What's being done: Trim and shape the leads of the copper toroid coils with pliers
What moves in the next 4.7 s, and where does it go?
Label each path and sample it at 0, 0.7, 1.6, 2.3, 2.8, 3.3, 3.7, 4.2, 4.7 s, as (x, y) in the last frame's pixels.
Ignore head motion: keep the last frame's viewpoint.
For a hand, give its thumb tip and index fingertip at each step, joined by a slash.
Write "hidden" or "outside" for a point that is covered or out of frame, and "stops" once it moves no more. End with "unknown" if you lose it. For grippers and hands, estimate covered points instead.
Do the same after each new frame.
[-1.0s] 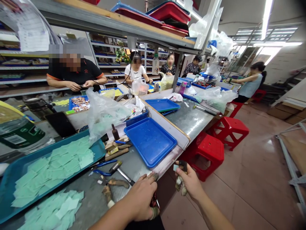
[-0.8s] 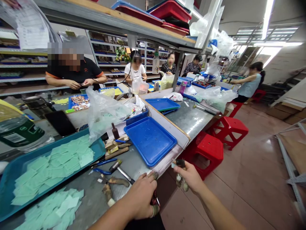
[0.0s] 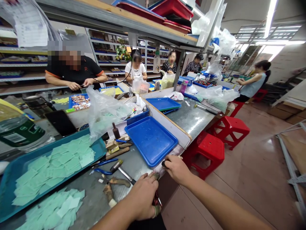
copper toroid coil: (157, 199) (156, 198) outside outside outside outside outside outside outside
pliers with cream-wrapped handles: (167, 162) (166, 166) outside outside outside outside outside outside outside
left hand: (159, 209)/(157, 196) (159, 208)/(157, 194) outside outside outside outside outside outside outside
right hand: (167, 165)/(168, 167) (168, 167)/(169, 168) outside outside outside outside outside outside outside

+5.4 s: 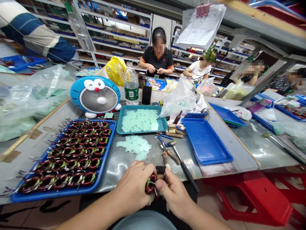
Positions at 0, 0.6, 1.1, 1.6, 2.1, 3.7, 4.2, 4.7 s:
copper toroid coil: (151, 185) (150, 189) (147, 193) (148, 189) (139, 173) (137, 171) (137, 173) (137, 169)
left hand: (151, 190)/(153, 183) (147, 194)/(152, 187) (142, 200)/(150, 191) (146, 197)/(150, 187) (149, 185)/(145, 166) (144, 185)/(143, 170) (145, 187)/(144, 171) (147, 182)/(143, 167)
right hand: (157, 182)/(154, 179) (154, 185)/(154, 183) (152, 191)/(153, 187) (149, 183)/(152, 182) (180, 168)/(184, 167) unknown

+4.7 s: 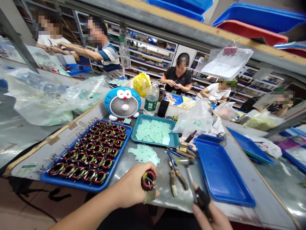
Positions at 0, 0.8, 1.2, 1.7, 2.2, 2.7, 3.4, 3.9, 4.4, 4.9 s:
copper toroid coil: (148, 180) (143, 184) (146, 192) (146, 202) (142, 201) (143, 202) (143, 206) (130, 203) (138, 184) (133, 228)
pliers with cream-wrapped handles: hidden (176, 218) (166, 210) (175, 209) (173, 211) (172, 213) (173, 216) (163, 218) (165, 201) outside
left hand: (157, 197)/(154, 179) (152, 197)/(148, 179) (150, 200)/(150, 187) (150, 212)/(148, 202) (148, 224)/(149, 204) outside/(152, 203) (149, 222)/(146, 208) (138, 219)/(135, 206) (144, 203)/(146, 185) outside
right hand: (190, 205)/(188, 194) (171, 225)/(169, 215) (171, 218)/(172, 218) (181, 213)/(181, 216) (177, 213)/(179, 218) (180, 215)/(179, 217) (183, 222)/(182, 226) (171, 222)/(171, 226) (173, 205)/(174, 208) outside

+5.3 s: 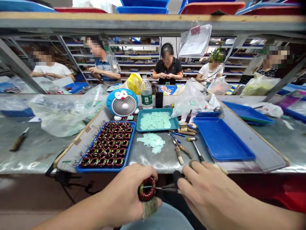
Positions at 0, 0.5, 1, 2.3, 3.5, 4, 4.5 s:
copper toroid coil: (147, 189) (146, 180) (138, 163) (142, 166) (141, 164) (142, 165) (141, 174)
pliers with cream-wrapped handles: (176, 188) (175, 182) (164, 179) (169, 168) (164, 174) (166, 174) (174, 182)
left hand: (157, 206)/(154, 188) (157, 195)/(150, 183) (142, 179)/(146, 163) (154, 178)/(148, 166) (150, 188)/(147, 165) (151, 192)/(149, 165) (153, 187)/(146, 172)
right hand: (185, 191)/(188, 192) (186, 185)/(187, 184) (168, 183)/(168, 184) (176, 169)/(176, 171) (166, 178)/(168, 179) (167, 179)/(170, 179) (177, 180)/(177, 181)

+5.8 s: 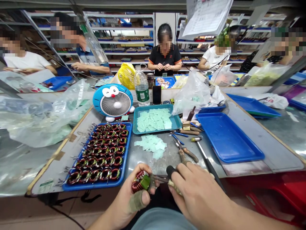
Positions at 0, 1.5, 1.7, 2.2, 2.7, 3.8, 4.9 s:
copper toroid coil: (141, 182) (143, 202) (140, 197) (143, 191) (146, 190) (145, 201) (138, 191)
pliers with cream-wrapped handles: (170, 182) (178, 194) (176, 189) (170, 185) (171, 185) (177, 194) (166, 187)
left hand: (145, 198)/(150, 174) (157, 226)/(151, 201) (156, 228)/(150, 187) (151, 215)/(152, 181) (161, 212)/(154, 179) (165, 225)/(157, 194) (148, 212)/(146, 180)
right hand: (174, 183)/(175, 187) (193, 194)/(197, 199) (184, 186)/(187, 192) (176, 186)/(180, 190) (178, 186)/(181, 191) (189, 196)/(192, 199) (172, 187)/(177, 191)

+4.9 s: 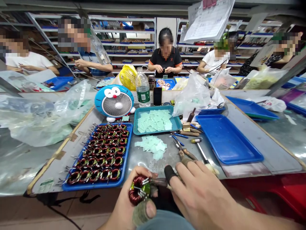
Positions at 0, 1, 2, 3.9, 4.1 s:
copper toroid coil: (140, 190) (142, 206) hidden (149, 178) (150, 177)
pliers with cream-wrapped handles: (168, 185) (176, 195) (191, 144) (185, 148) (185, 148)
pliers with brown-wrapped handles: (184, 153) (184, 153) (184, 153) (175, 191) (174, 190)
left hand: (151, 210)/(148, 180) outside/(153, 201) unknown
right hand: (173, 186)/(178, 191) (186, 196)/(188, 197) (182, 151)/(188, 150) (175, 200)/(171, 179) (175, 201)/(168, 179)

